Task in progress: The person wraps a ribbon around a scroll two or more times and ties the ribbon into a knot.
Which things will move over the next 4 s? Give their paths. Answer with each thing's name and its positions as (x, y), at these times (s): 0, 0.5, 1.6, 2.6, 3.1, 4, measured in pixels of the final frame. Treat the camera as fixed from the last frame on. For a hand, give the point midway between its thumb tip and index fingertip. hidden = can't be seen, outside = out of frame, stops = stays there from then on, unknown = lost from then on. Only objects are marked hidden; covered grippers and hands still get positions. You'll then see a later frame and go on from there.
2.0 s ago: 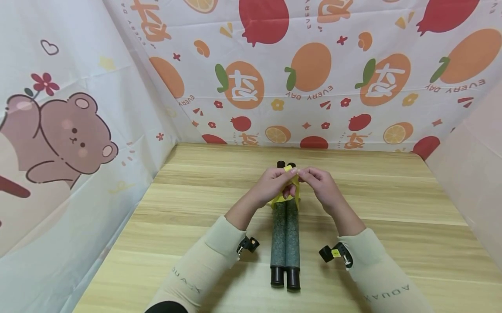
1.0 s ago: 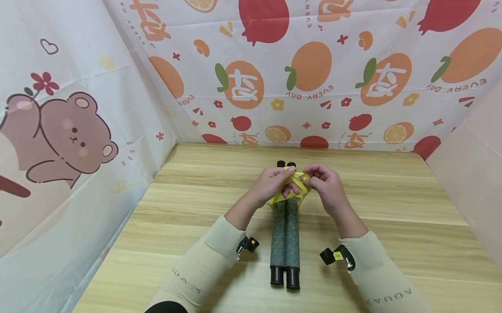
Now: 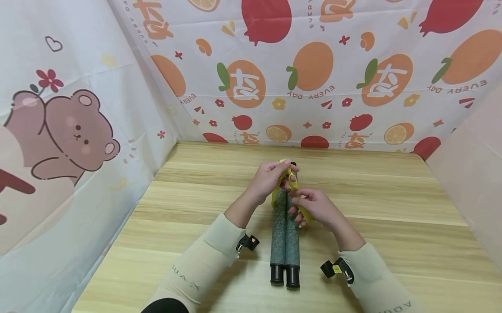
yellow ribbon: (291, 183) (290, 191) (289, 176) (285, 194) (287, 201) (288, 202)
left hand: (282, 167) (283, 175) (266, 169) (205, 166) (196, 172) (193, 177)
right hand: (278, 200) (286, 178) (308, 162) (337, 182) (349, 187) (353, 190)

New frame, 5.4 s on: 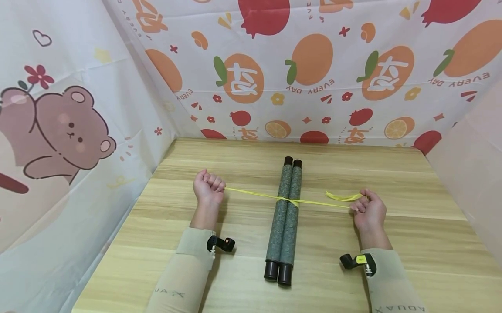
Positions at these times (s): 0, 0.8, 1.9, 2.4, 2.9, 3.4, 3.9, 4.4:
left hand: (191, 176) (189, 178) (191, 171) (202, 163) (206, 168) (240, 184) (259, 205) (257, 209)
right hand: (353, 190) (353, 186) (351, 189) (350, 188) (350, 189) (327, 188) (297, 196) (295, 206)

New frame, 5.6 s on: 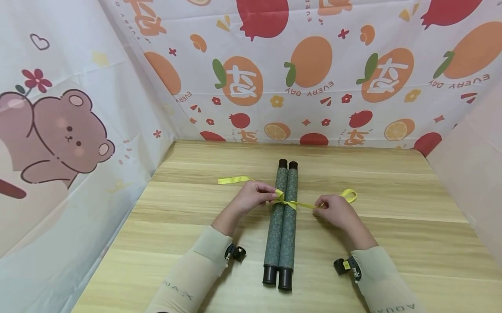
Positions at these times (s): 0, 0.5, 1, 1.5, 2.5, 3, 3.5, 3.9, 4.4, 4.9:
yellow ribbon: (286, 203) (287, 202) (288, 203) (288, 203) (287, 203) (287, 201) (285, 200) (279, 198) stops
left hand: (265, 195) (266, 198) (268, 201) (269, 205) (272, 205) (271, 199) (270, 191) (260, 189) (245, 201) (240, 199)
right hand: (301, 211) (302, 213) (306, 198) (331, 166) (254, 171) (262, 186) (265, 194) stops

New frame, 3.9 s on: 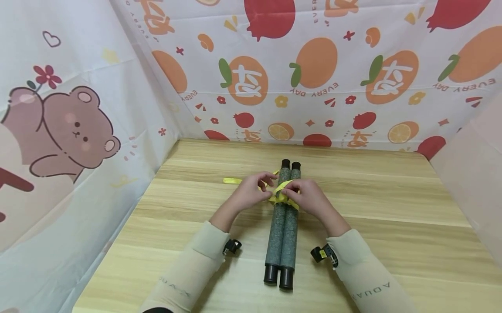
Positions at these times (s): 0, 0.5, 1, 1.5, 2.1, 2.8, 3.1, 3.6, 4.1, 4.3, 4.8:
left hand: (263, 188) (247, 200) (243, 197) (264, 221) (266, 201) (273, 198) stops
right hand: (269, 194) (269, 194) (271, 193) (270, 194) (270, 195) (269, 195) (274, 197) (273, 222) (284, 218) (289, 218) (292, 218)

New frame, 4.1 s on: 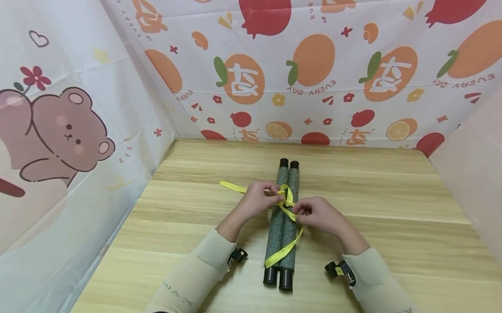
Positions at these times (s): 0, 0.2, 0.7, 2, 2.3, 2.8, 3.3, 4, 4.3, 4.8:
left hand: (268, 199) (268, 199) (268, 199) (268, 200) (268, 200) (268, 200) (270, 201) (267, 201) (263, 201) (259, 204)
right hand: (282, 218) (287, 218) (291, 219) (277, 198) (276, 195) (274, 194) (275, 198) (276, 191) (278, 188) (283, 191)

